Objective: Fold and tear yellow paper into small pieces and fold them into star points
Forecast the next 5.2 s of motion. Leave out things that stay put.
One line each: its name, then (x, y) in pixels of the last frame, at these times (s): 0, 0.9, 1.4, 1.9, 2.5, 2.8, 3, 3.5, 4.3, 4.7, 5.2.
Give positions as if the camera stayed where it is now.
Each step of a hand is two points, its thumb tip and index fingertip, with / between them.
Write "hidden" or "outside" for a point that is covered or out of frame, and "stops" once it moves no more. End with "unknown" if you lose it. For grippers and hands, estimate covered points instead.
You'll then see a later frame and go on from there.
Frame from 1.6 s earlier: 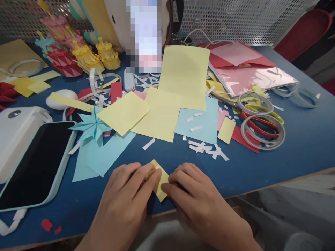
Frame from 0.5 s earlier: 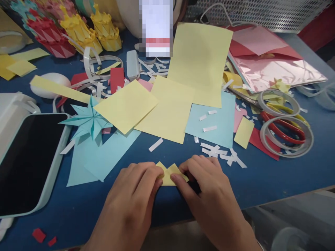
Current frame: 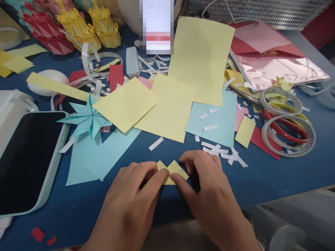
small folded yellow paper: (170, 173) (170, 178) (171, 186) (179, 183) (182, 182) (182, 180) (181, 179) (182, 178) (181, 179) (179, 180) (178, 181)
left hand: (154, 179)/(166, 174) (147, 183)/(165, 165) (158, 194)/(170, 177) (169, 202)/(174, 195) (176, 185)/(174, 172) (175, 180)/(172, 172) (170, 190)/(178, 185) (169, 202)/(183, 186) (170, 211)/(179, 191) (167, 216)/(180, 198) (161, 205)/(165, 186)
right hand: (176, 167)/(179, 169) (177, 179)/(167, 166) (192, 189)/(190, 221) (196, 195)/(180, 204) (194, 181)/(194, 198) (192, 179)/(193, 195) (191, 177)/(193, 193) (192, 177)/(194, 195) (191, 179)/(200, 193) (202, 183)/(199, 195) (199, 183)/(184, 175)

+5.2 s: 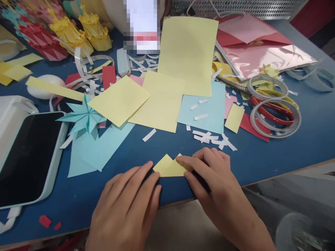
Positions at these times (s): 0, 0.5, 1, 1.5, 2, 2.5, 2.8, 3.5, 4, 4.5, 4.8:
small folded yellow paper: (171, 167) (179, 179) (174, 175) (174, 171) (174, 170) (173, 168) (172, 165) (173, 166) (174, 169) stops
left hand: (156, 189)/(159, 172) (164, 196)/(177, 190) (168, 194)/(171, 187) (160, 189)/(181, 180) (169, 186)/(171, 189) (166, 187)/(172, 184) (166, 181)/(167, 182) (159, 172)/(163, 172) (152, 170)/(170, 153) (155, 169)/(170, 164) (158, 173)/(169, 166)
right hand: (191, 167)/(176, 161) (186, 171)/(173, 179) (185, 194)/(183, 203) (188, 184)/(183, 194) (199, 176)/(181, 187) (191, 183)/(186, 198) (186, 171)/(183, 184) (189, 161)/(186, 168) (196, 162)/(171, 158) (191, 161)/(181, 169) (191, 162)/(179, 164)

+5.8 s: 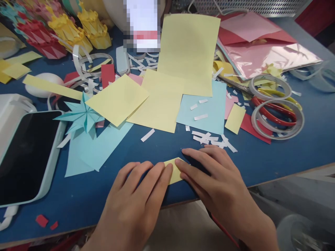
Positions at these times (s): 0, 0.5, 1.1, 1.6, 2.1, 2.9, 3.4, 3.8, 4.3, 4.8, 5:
small folded yellow paper: (173, 171) (175, 170) (173, 171) (171, 172) (172, 172) (163, 193) (165, 193) (161, 188) (156, 183) (167, 215) (169, 203)
left hand: (157, 183)/(170, 169) (157, 185)/(171, 169) (149, 191)/(164, 175) (142, 198)/(155, 182) (164, 177)/(167, 170) (156, 179)/(165, 190) (164, 182)/(172, 181) (164, 182)/(167, 173) (157, 180)/(134, 155) (174, 203)/(166, 166) (171, 194)/(164, 167)
right hand: (187, 168)/(176, 162) (187, 169)/(174, 160) (191, 180)/(181, 159) (190, 181)/(184, 158) (180, 166)/(180, 173) (175, 188)/(158, 195) (174, 183)/(171, 197) (174, 178)/(172, 181) (171, 186)/(172, 172) (184, 190)/(166, 218) (186, 188)/(172, 215)

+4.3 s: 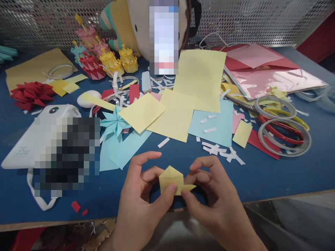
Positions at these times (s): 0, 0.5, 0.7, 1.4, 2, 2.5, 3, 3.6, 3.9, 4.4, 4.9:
small folded yellow paper: (173, 182) (182, 210) (184, 200) (184, 191) (182, 192) (181, 189) (180, 189) (182, 194) (184, 190) stops
left hand: (174, 178)/(156, 156) (188, 200)/(181, 169) (186, 192)/(178, 170) (185, 186)/(188, 186) (182, 185)/(183, 190) (182, 181)/(179, 184) (176, 179)/(172, 174) (182, 181)/(176, 166) (183, 181)/(176, 166) (180, 175)/(177, 166) (171, 172)/(180, 164)
right hand: (184, 187)/(187, 174) (196, 192)/(183, 210) (198, 190)/(187, 208) (191, 182)/(190, 194) (186, 183)/(190, 192) (184, 178)/(190, 188) (186, 177)/(194, 181) (191, 183)/(192, 188) (189, 180)/(189, 182) (197, 180)/(196, 190) (196, 178)/(190, 186)

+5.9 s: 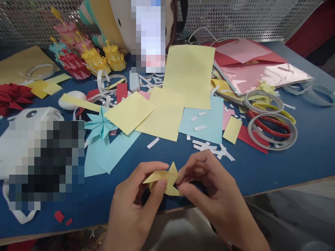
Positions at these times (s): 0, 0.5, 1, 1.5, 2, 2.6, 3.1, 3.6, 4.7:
small folded yellow paper: (166, 181) (169, 185) (171, 185) (171, 187) (170, 187) (169, 184) stops
left hand: (164, 175)/(167, 172) (164, 178)/(156, 164) (171, 180)/(171, 178) (171, 179)/(169, 184) (169, 178)/(166, 186) (166, 175)/(166, 175) (155, 173)/(152, 183) (158, 180)/(168, 187) (181, 197)/(177, 182)
right hand: (174, 182)/(181, 173) (181, 174)/(188, 174) (182, 173)/(178, 168) (179, 174)/(174, 173) (175, 175)/(169, 176) (180, 175)/(174, 165) (175, 178)/(178, 170) (174, 178)/(174, 186) (174, 178)/(171, 185)

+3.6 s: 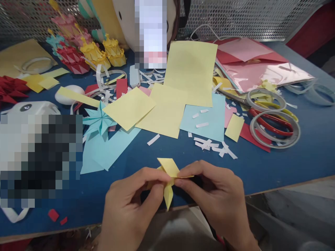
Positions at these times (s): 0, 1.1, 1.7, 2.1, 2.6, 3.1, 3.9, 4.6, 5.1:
small folded yellow paper: (170, 178) (170, 180) (174, 179) (172, 182) (170, 181) (169, 178) (181, 189) (179, 196) (175, 191)
left hand: (159, 177)/(170, 185) (184, 195)/(179, 179) (164, 178)/(170, 176) (163, 177)/(169, 176) (165, 176)/(170, 178) (164, 175)/(164, 174) (168, 191)/(179, 181) (171, 187)/(176, 202) (166, 178)/(168, 179)
right hand: (175, 175)/(176, 183) (176, 175)/(173, 182) (177, 176)/(185, 178) (175, 178)/(183, 174) (175, 178)/(183, 174) (168, 180)/(177, 169) (182, 178)/(181, 163) (174, 203)/(169, 169) (176, 186)/(168, 163)

